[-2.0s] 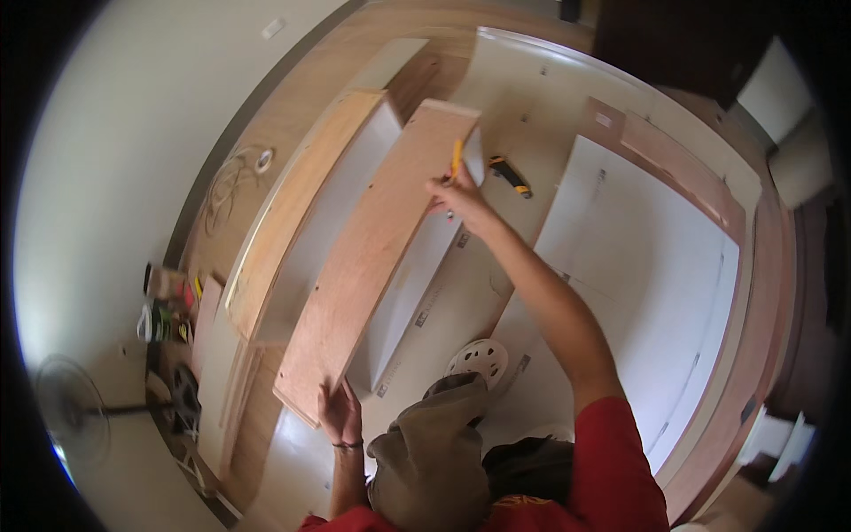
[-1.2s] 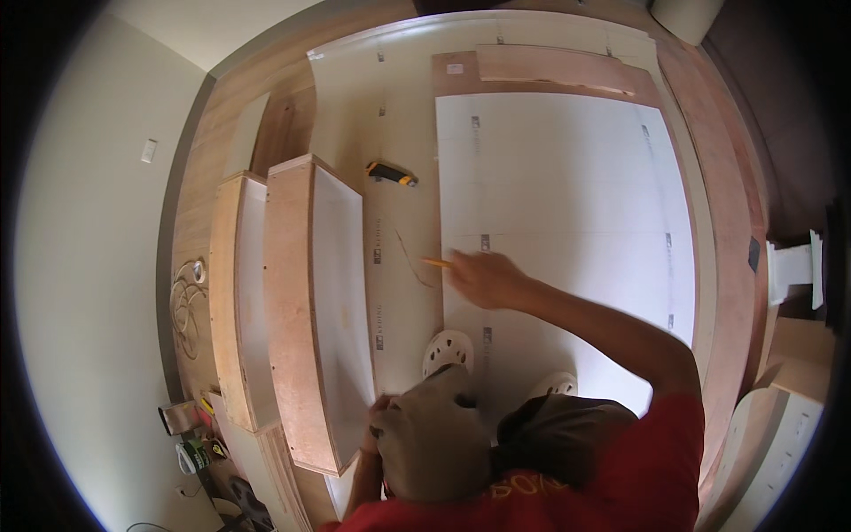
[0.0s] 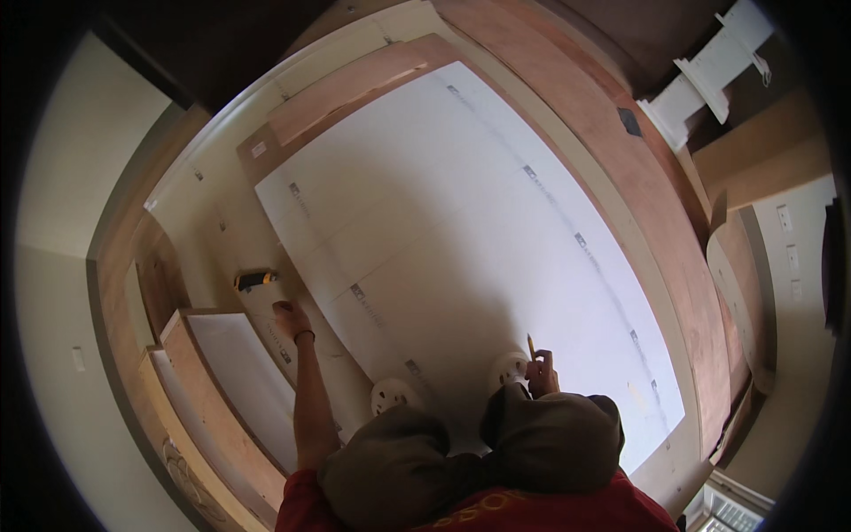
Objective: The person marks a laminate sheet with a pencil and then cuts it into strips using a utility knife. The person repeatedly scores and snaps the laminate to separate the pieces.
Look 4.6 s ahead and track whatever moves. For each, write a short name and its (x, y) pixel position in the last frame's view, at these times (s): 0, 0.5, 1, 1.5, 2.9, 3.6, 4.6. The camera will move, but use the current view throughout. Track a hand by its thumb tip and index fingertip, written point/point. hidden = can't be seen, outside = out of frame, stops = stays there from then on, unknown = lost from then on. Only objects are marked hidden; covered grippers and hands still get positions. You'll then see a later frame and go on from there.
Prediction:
yellow pencil: (532, 351) (521, 337) (494, 257) (479, 143) (503, 213) (490, 203) (419, 176)
rectangular plywood board: (343, 88) (343, 88) (343, 88) (343, 88) (361, 78) (464, 122) (452, 124)
left hand: (291, 298)/(286, 302) (299, 309)/(296, 304) (269, 272)/(267, 273) (278, 307)/(273, 302) (330, 113)/(342, 73) (452, 161)/(447, 116) (469, 103)/(464, 87)
right hand: (529, 363)/(535, 357) (520, 353)/(525, 339) (499, 275)/(498, 259) (478, 163)/(480, 154) (496, 219)/(512, 215) (487, 207)/(503, 207) (410, 166)/(424, 174)

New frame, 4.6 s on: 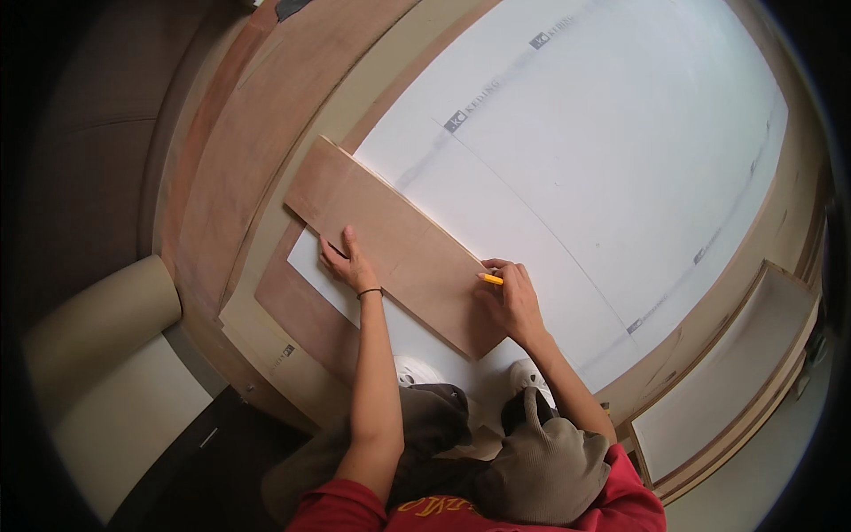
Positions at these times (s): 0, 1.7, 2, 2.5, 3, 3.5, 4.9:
yellow pencil: (495, 279) (487, 286) (489, 281) (441, 217) (441, 211) (542, 215) (382, 165)
left hand: (347, 226)/(320, 235) (335, 238)/(319, 241) (338, 235)/(320, 239) (373, 207)/(311, 233) (368, 227)/(326, 241) (368, 233)/(322, 237) (394, 233)/(346, 224)
right hand: (481, 292)/(491, 274) (481, 296)/(482, 277) (481, 292)/(482, 274) (443, 248)/(454, 230) (435, 245)/(451, 230) (518, 243)/(538, 246) (406, 178)/(400, 171)

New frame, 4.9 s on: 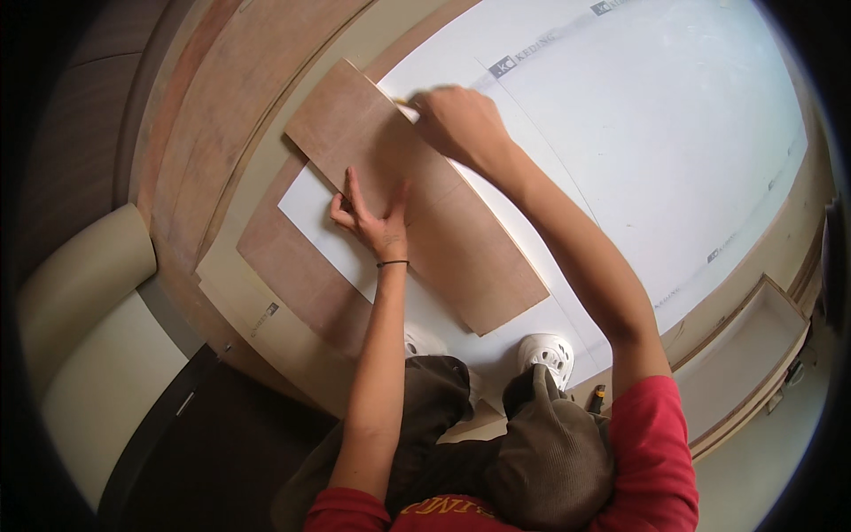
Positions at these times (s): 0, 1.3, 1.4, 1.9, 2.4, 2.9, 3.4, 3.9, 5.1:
yellow pencil: (407, 104) (531, 161) (528, 161) (567, 202) (563, 199) (476, 86) (463, 76) (431, 48) (631, 356)
rectangular plywood board: (415, 202) (484, 166) (484, 165) (486, 169) (484, 167) (484, 168) (457, 157) (459, 157) (487, 170)
left hand: (407, 182)/(353, 167) (441, 141)/(378, 135) (439, 142)/(377, 136) (432, 147)/(374, 138) (426, 148)/(372, 140) (430, 152)/(372, 148) (429, 156)/(386, 142) (439, 160)/(394, 143) (326, 56)/(282, 38)
right hand: (433, 121)/(426, 114) (536, 193)/(547, 169) (533, 194)/(546, 170) (559, 224)/(569, 217) (558, 225)/(566, 213) (488, 126)/(492, 117) (493, 87)/(489, 86) (458, 56)/(456, 62) (628, 367)/(639, 366)

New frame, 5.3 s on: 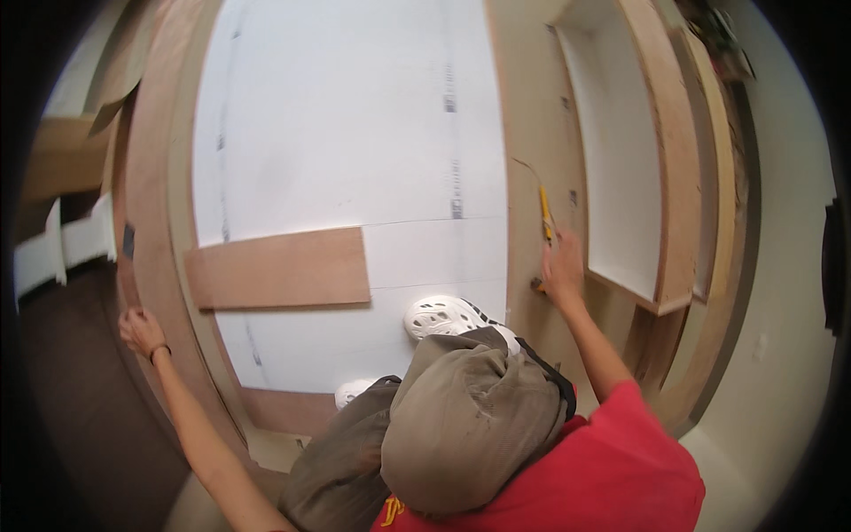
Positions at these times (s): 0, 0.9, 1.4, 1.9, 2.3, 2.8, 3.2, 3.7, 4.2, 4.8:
rectangular plywood board: (279, 270) (279, 270) (288, 298) (299, 361) (292, 374) (292, 367) (292, 369) (290, 368) (291, 368) (305, 365)
black and yellow utility knife: (539, 285) (288, 204) (276, 260) (297, 339) (295, 347) (296, 351) (296, 350) (297, 351) (296, 351) (343, 301)
left hand: (144, 311)/(135, 310) (288, 402)/(284, 405) (300, 321)/(303, 326) (314, 364)/(305, 374) (316, 376)/(303, 383) (314, 379)/(303, 385) stops
right hand: (544, 253)/(555, 236) (295, 217)/(294, 198) (287, 257)/(279, 250) (311, 338)/(302, 329) (305, 348)/(297, 337) (310, 348)/(290, 338) (310, 347)/(290, 338) (310, 348)/(290, 339) (308, 348)/(290, 340) (344, 316)/(345, 307)

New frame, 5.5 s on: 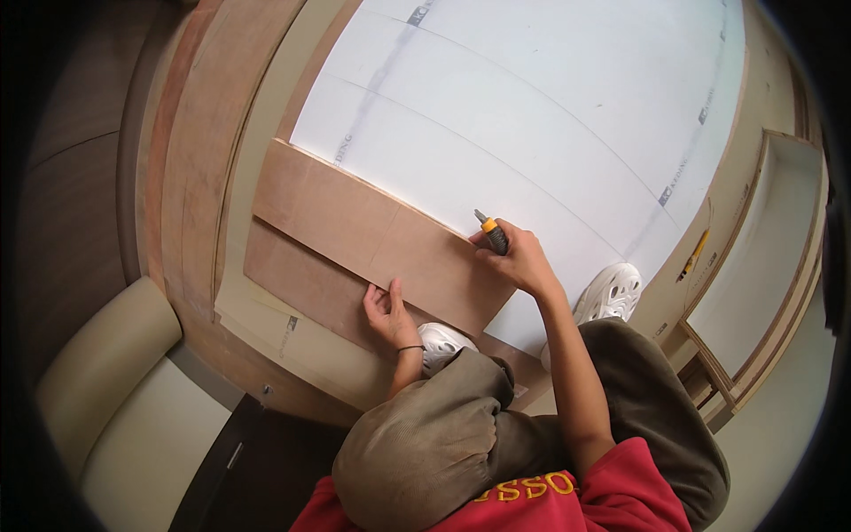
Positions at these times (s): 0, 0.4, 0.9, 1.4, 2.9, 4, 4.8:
rectangular plywood board: (378, 239) (379, 236) (384, 235) (386, 243) (386, 239) (353, 228) (353, 228)
black and yellow utility knife: (495, 235) (497, 236) (492, 234) (588, 198) (543, 254) (409, 236) (358, 167)
left hand: (394, 280)/(373, 281) (391, 280)/(372, 281) (266, 173)/(242, 177) (277, 161)/(256, 168) (279, 159)/(259, 165) (355, 224)/(422, 202) (331, 187)/(301, 172)
right hand: (482, 254)/(482, 240) (484, 252)/(483, 239) (481, 252)/(482, 238) (580, 186)/(587, 176) (525, 268)/(533, 259) (434, 248)/(423, 251) (358, 186)/(366, 172)

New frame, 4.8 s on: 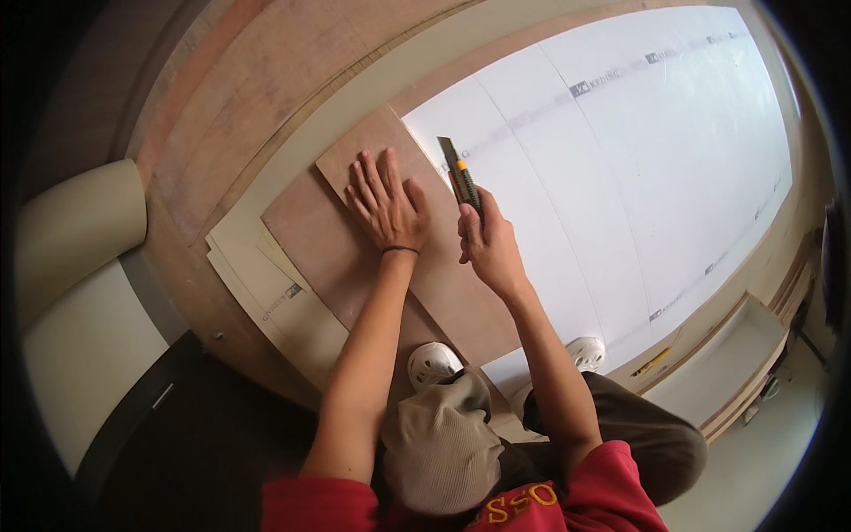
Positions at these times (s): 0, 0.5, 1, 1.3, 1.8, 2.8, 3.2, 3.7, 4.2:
black and yellow utility knife: (464, 186) (448, 160) (427, 147) (420, 136) (414, 130) (410, 132) (411, 125) (416, 129) (418, 130)
left hand: (411, 181)/(388, 149) (412, 186)/(393, 152) (414, 185)/(395, 150) (417, 185)/(400, 148) (418, 185)/(399, 148) (416, 188)/(400, 163) (426, 196)/(403, 172) (448, 229)/(428, 200) (446, 230)/(426, 197)
right hand: (461, 207)/(463, 192) (447, 180)/(455, 177) (431, 170)/(440, 147) (427, 172)/(434, 136) (418, 154)/(431, 142) (422, 153)/(428, 139) (419, 140)/(426, 128) (426, 144)/(429, 132) (430, 148)/(434, 137)

